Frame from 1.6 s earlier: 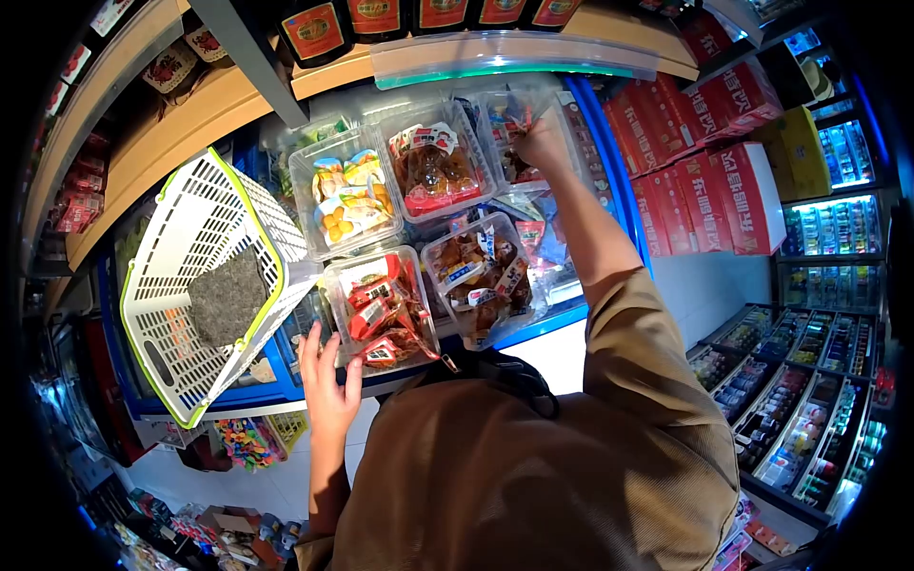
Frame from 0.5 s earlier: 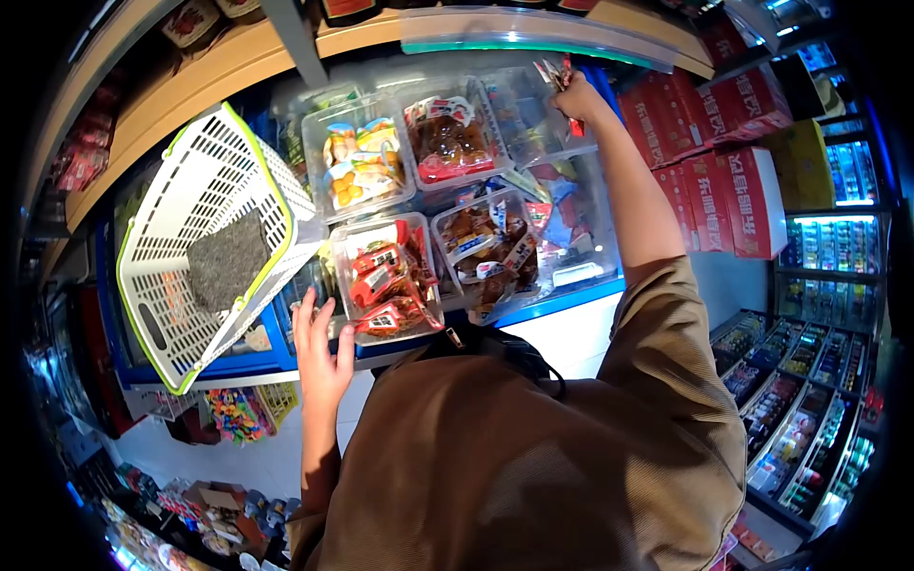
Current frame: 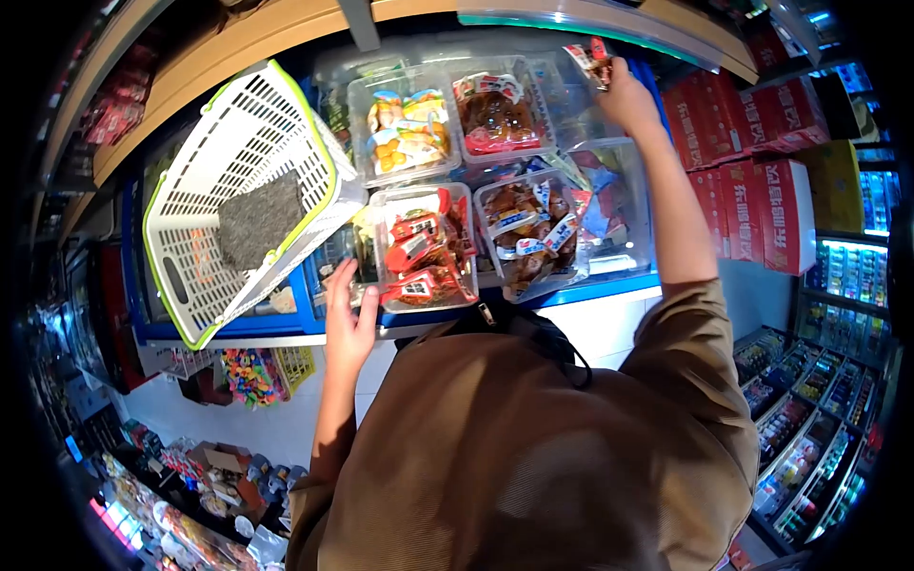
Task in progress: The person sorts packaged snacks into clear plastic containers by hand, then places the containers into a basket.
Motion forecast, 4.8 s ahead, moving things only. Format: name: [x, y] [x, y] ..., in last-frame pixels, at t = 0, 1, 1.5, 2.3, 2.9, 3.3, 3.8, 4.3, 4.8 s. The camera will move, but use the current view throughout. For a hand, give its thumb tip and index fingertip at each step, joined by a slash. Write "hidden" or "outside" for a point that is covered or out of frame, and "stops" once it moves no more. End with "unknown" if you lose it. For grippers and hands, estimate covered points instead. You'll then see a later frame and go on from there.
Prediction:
bunch of red-and-white snack packets: [594, 66] [431, 148] [513, 163] [516, 164] [507, 165] [421, 171] [389, 202] [380, 219] [400, 200]
left hand: [372, 289]/[354, 264] [437, 280]/[410, 232] [412, 218]/[409, 209] [408, 236]/[418, 218] [413, 236]/[429, 202] [401, 238]/[396, 212] [407, 266]/[409, 244] [427, 277]/[412, 250] [412, 249]/[405, 252]
right hand: [603, 92]/[614, 72] [415, 203]/[412, 164] [499, 193]/[493, 165] [501, 194]/[497, 168] [489, 189]/[491, 162] [410, 223]/[402, 186] [399, 237]/[397, 180] [373, 253]/[401, 185] [412, 220]/[400, 163]

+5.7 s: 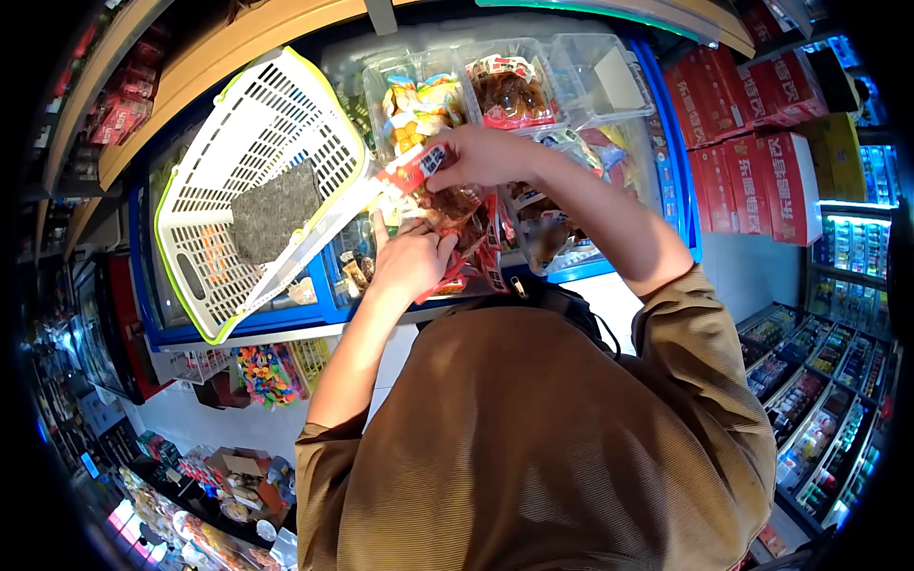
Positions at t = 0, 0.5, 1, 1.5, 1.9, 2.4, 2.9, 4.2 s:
bunch of red-and-white snack packets: [436, 186] [447, 183] [435, 193] [432, 229] [436, 222] [445, 227] [430, 223] [430, 229]
left hand: [455, 237]/[438, 234] [454, 251]/[441, 229] [434, 228]/[425, 255] [444, 257]/[433, 257] [427, 253]/[409, 219] [438, 255]/[428, 218] [353, 247]/[326, 217] [415, 283]/[418, 285]
right hand: [432, 191]/[422, 166] [430, 159]/[425, 149] [426, 169]/[432, 159] [447, 235]/[439, 220] [456, 234]/[443, 203] [450, 285]/[446, 205] [464, 318]/[422, 249] [594, 206]/[599, 212]

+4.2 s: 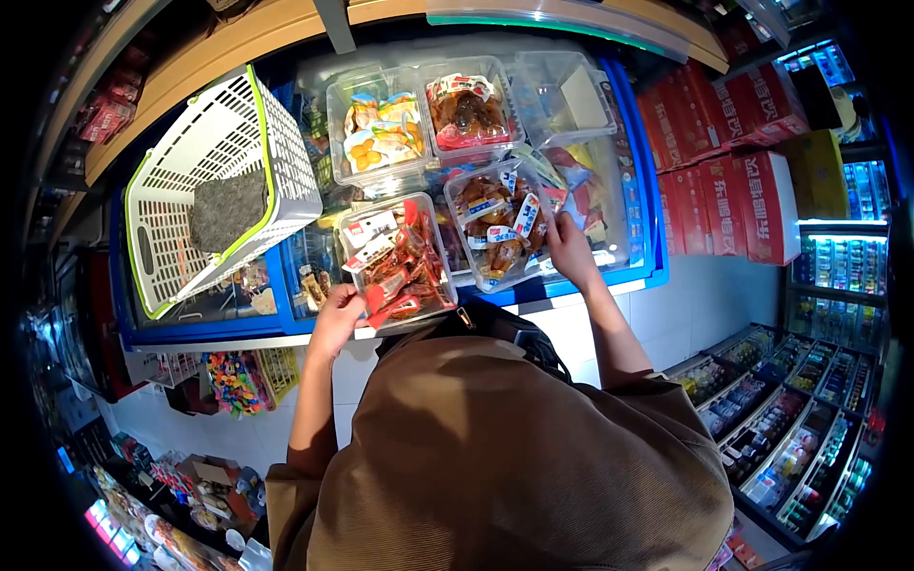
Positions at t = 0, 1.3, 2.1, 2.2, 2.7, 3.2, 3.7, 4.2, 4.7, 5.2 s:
white basket with green rim: [221, 193] [221, 193] [221, 193] [221, 193] [221, 193] [221, 193] [221, 193] [200, 198] [216, 195] [214, 192]
clear container of red snack packets: [397, 263] [389, 287] [390, 284] [375, 303] [117, 246] [164, 224] [169, 226] [168, 245] stops
clear container of blue-and-white labeled snacks: [501, 224] [510, 233] [508, 243] [508, 247] [332, 170] [209, 161] [231, 183] [226, 182] [236, 179] [229, 183]
bunch of red-and-white snack packets: [380, 240] [362, 272] [365, 266] [344, 279] [99, 224] [156, 202] [160, 207] [151, 234] stops
left hand: [362, 293]/[366, 295] [368, 330]/[366, 338] [366, 328]/[369, 332] [347, 351]/[351, 355] [107, 284]/[121, 284] [155, 242]/[159, 243] [159, 248]/[160, 242] [124, 244]/[119, 250] [136, 251]/[143, 254] [141, 253]/[144, 255]
right hand: [546, 221]/[553, 227] [549, 241]/[549, 253] [552, 235]/[548, 227] [556, 235]/[551, 225] [379, 117]/[373, 124] [223, 133]/[235, 133] [241, 160]/[254, 167] [240, 166]/[248, 171] [249, 165]/[256, 166] [237, 169]/[243, 164]

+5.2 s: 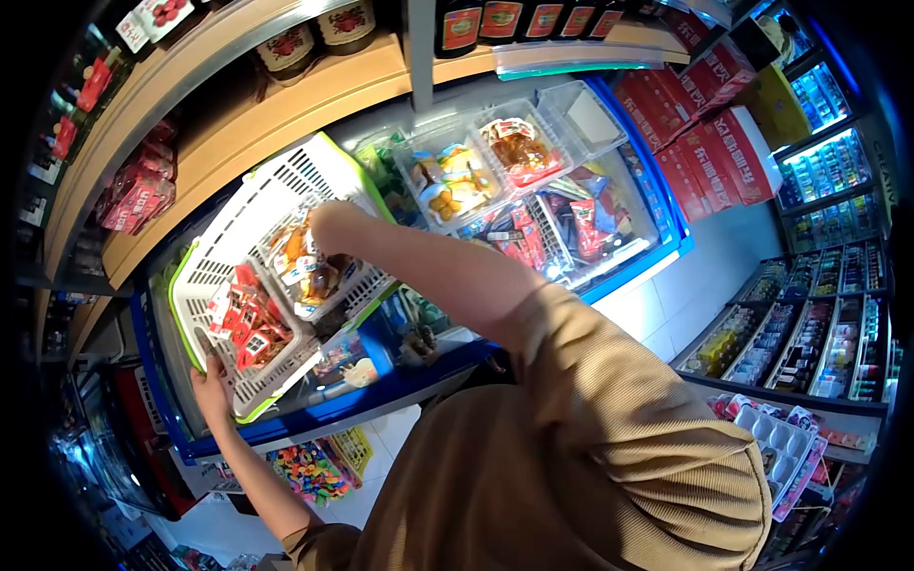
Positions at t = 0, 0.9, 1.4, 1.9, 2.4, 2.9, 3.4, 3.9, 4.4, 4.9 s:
white basket with green rim: [283, 274] [288, 283] [284, 285] [291, 286] [295, 289] [286, 287] stops
clear container of blue-and-white labeled snacks: [307, 260] [293, 284] [293, 284] [293, 284] [293, 284] [293, 284] [293, 284] hidden hidden hidden
clear container of yellow snack packets: [451, 181] [445, 187] [420, 159] [289, 245] [305, 247] stops
clear container of brown meat snack packs: [520, 147] [520, 147] [520, 147] [520, 147] [510, 149] [518, 149] [478, 159] [232, 342] [249, 345] [249, 345]
left hand: [209, 354]/[210, 357] [256, 407]/[240, 382] [254, 403]/[238, 379] [259, 406]/[246, 382] [244, 400]/[219, 397] [238, 398]/[197, 404] [279, 405]/[249, 383] [229, 391]/[208, 359] [254, 391]/[171, 378] [277, 408]/[182, 396]
right hand: [325, 241]/[325, 236] [500, 198]/[484, 204] [531, 163]/[505, 172] [327, 235]/[331, 245] [523, 137]/[530, 134] [553, 155]/[546, 172] [560, 161]/[538, 164] [266, 339]/[293, 352] [328, 345]/[276, 256] [357, 247]/[350, 148]

